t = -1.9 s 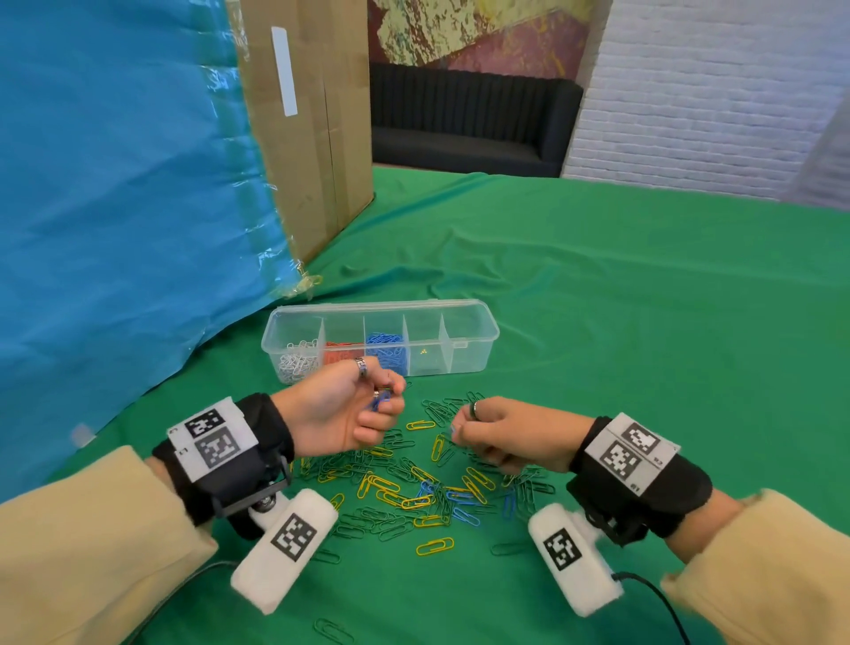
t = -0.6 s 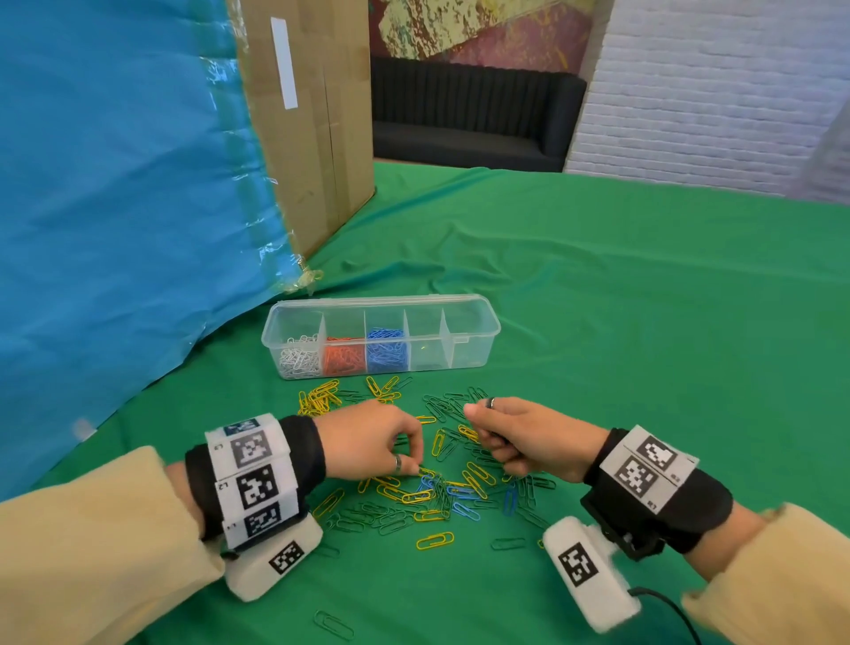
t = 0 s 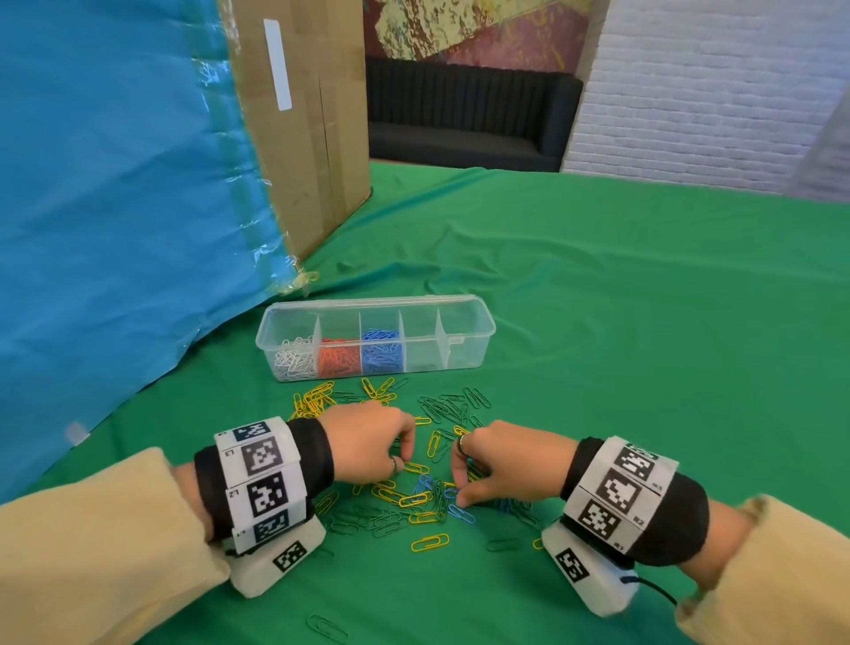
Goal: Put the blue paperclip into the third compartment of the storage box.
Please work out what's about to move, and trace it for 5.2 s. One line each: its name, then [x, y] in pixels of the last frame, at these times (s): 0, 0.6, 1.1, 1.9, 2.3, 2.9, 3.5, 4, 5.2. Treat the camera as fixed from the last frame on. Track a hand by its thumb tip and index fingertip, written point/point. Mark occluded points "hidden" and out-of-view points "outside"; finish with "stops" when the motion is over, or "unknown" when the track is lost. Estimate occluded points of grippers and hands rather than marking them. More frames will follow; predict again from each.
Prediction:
bunch of blue paperclips: hidden hidden hidden [395, 425] hidden hidden [416, 391] [343, 379] [344, 351]
bunch of blue paperclips: hidden [481, 456] hidden hidden hidden [508, 446] hidden hidden [482, 344]
left hand: [408, 454]/[413, 447] [430, 484]/[433, 471] [422, 487]/[428, 475] [414, 415]/[410, 419] [426, 462]/[431, 475] [442, 493]/[437, 475] [415, 400]/[430, 387] [358, 368]/[352, 365] [361, 341]/[387, 315]
right hand: [452, 500]/[459, 488] [459, 438]/[482, 444] [471, 466]/[473, 475] [453, 516]/[458, 501] [458, 518]/[464, 507] [486, 433]/[494, 441] [501, 431]/[481, 436] [497, 507]/[496, 488] [467, 333]/[479, 342]

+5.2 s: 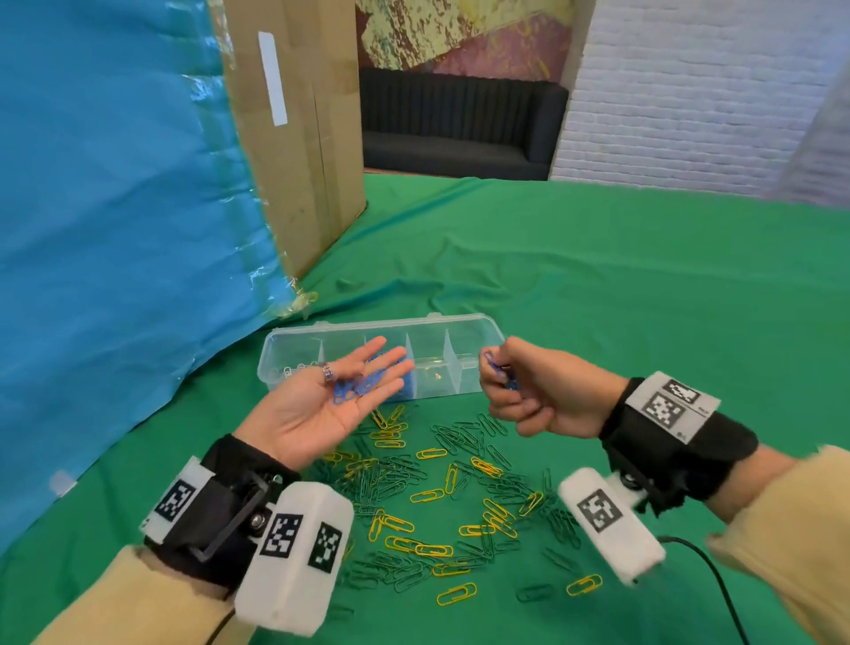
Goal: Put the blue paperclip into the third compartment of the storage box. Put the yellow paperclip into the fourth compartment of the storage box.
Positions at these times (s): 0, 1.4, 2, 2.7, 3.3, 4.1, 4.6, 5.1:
left hand: [377, 378]/[398, 343] [332, 361]/[355, 342] [307, 466]/[312, 426] outside/[361, 610] outside [403, 538]/[425, 521] [399, 512]/[418, 515] [364, 510]/[369, 461]
right hand: [484, 360]/[499, 372] [402, 317]/[385, 307] [503, 455]/[504, 446] [486, 488]/[497, 494] [489, 522]/[500, 544] [456, 587]/[461, 583] [468, 504]/[452, 498] [430, 536]/[434, 532]

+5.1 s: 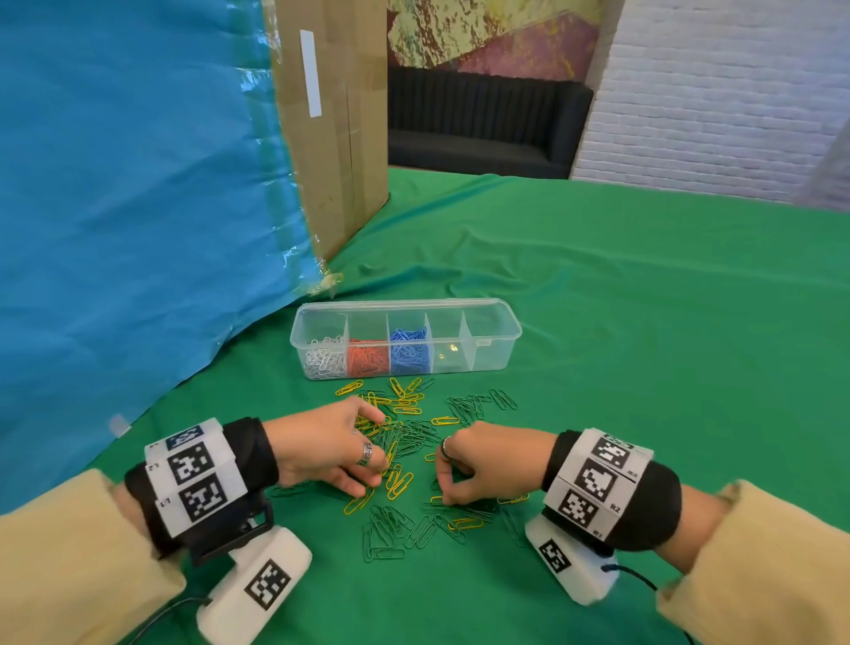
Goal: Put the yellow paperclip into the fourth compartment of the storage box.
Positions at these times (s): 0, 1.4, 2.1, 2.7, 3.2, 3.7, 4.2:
bunch of yellow paperclips: hidden hidden hidden hidden [496, 433] [481, 443] [480, 451]
left hand: [384, 464]/[389, 424] [368, 494]/[376, 481] [396, 441]/[406, 454] [393, 429]/[392, 434] [412, 480]/[396, 457] [432, 489]/[404, 455] [415, 485]/[412, 484]
right hand: [444, 491]/[447, 488] [436, 466]/[449, 459] [465, 430]/[466, 451] [470, 457]/[486, 453] [471, 405]/[500, 416] [470, 425]/[496, 436] [468, 432]/[494, 444]

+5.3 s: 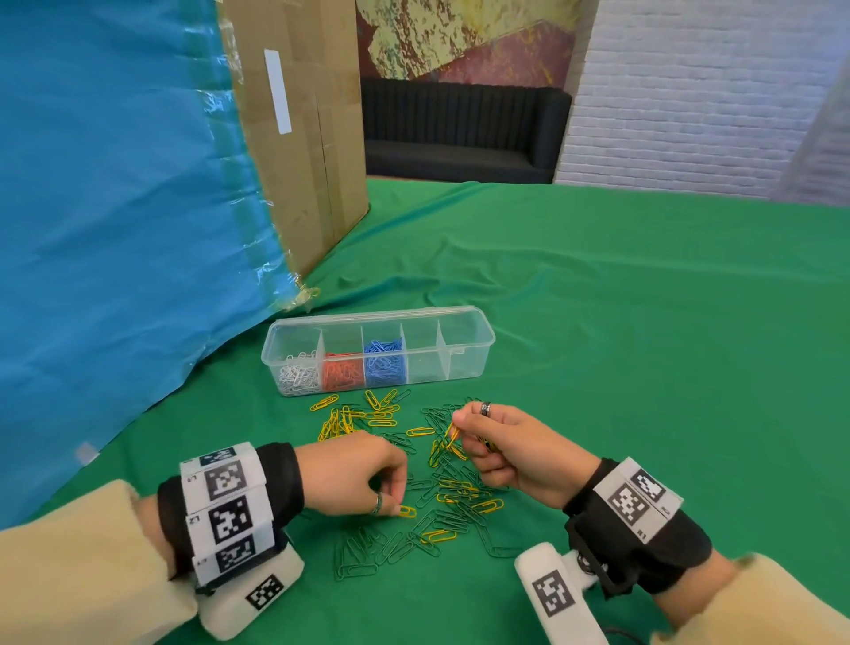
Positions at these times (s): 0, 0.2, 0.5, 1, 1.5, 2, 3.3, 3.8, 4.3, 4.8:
bunch of yellow paperclips: hidden [409, 451] [393, 429] hidden hidden hidden hidden [317, 408] [297, 374] [295, 390]
bunch of yellow paperclips: [449, 438] [447, 432] [447, 428] [456, 436] [503, 431] hidden hidden hidden [383, 402] [413, 394]
left hand: [402, 504]/[400, 499] [401, 454]/[417, 450] [416, 412]/[405, 419] [455, 444]/[427, 444] [368, 389]/[384, 410] [328, 404]/[327, 395] [347, 437]/[309, 434] [324, 404]/[305, 409] [311, 353]/[287, 377] [336, 359]/[310, 375]
right hand: [451, 413]/[472, 427] [451, 407]/[470, 421] [452, 403]/[473, 419] [458, 411]/[478, 427] [478, 410]/[497, 409] [390, 385]/[381, 380] [345, 397]/[359, 410] [356, 421]/[365, 414] [368, 397]/[374, 397] [375, 363]/[398, 382]

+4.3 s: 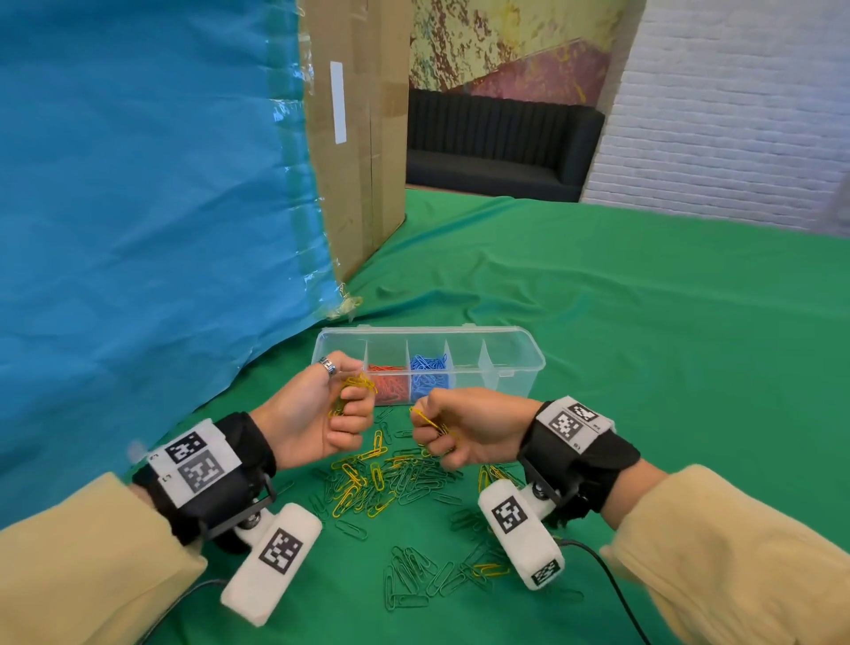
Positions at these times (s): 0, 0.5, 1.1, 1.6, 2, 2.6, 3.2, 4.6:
bunch of yellow paperclips: [353, 390] [348, 406] [373, 400] [394, 396] [409, 393] [413, 360] [436, 346] [473, 383]
bunch of yellow paperclips: [429, 422] [461, 416] [481, 417] [508, 416] [522, 417] [514, 380] [469, 384] [469, 384]
left hand: [367, 368]/[345, 392] [390, 376]/[366, 392] [398, 391]/[423, 402] [425, 428]/[411, 430] [433, 386]/[423, 392] [445, 338]/[447, 348] [443, 304]/[452, 338] [426, 453]/[443, 432]
right hand: [420, 417]/[428, 418] [430, 383]/[452, 404] [451, 381]/[441, 395] [479, 380]/[471, 394] [504, 378]/[495, 392] [510, 371]/[488, 349] [501, 327]/[487, 317] [505, 508]/[484, 476]

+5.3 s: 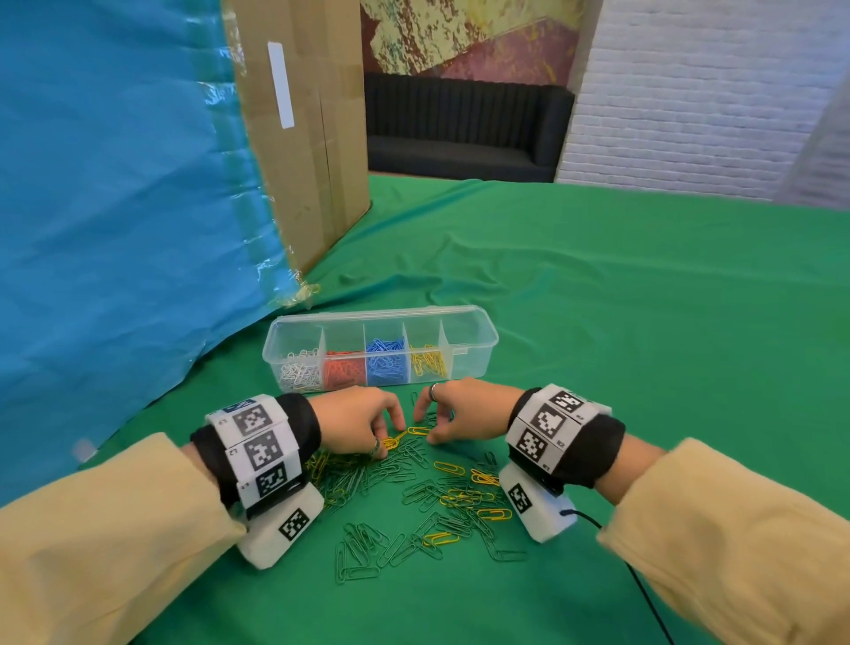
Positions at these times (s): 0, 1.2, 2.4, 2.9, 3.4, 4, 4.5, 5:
left hand: [391, 451]/[405, 428] [373, 343]/[386, 343] [357, 378]/[384, 385] [369, 393]/[385, 388] [371, 398]/[384, 390] [374, 399]/[385, 390] stops
right hand: [420, 438]/[414, 417] [443, 341]/[438, 326] [446, 381]/[423, 372] [446, 386]/[424, 374] [449, 386]/[421, 378] [445, 383]/[417, 376] [429, 403]/[429, 382] [425, 378]/[436, 375]

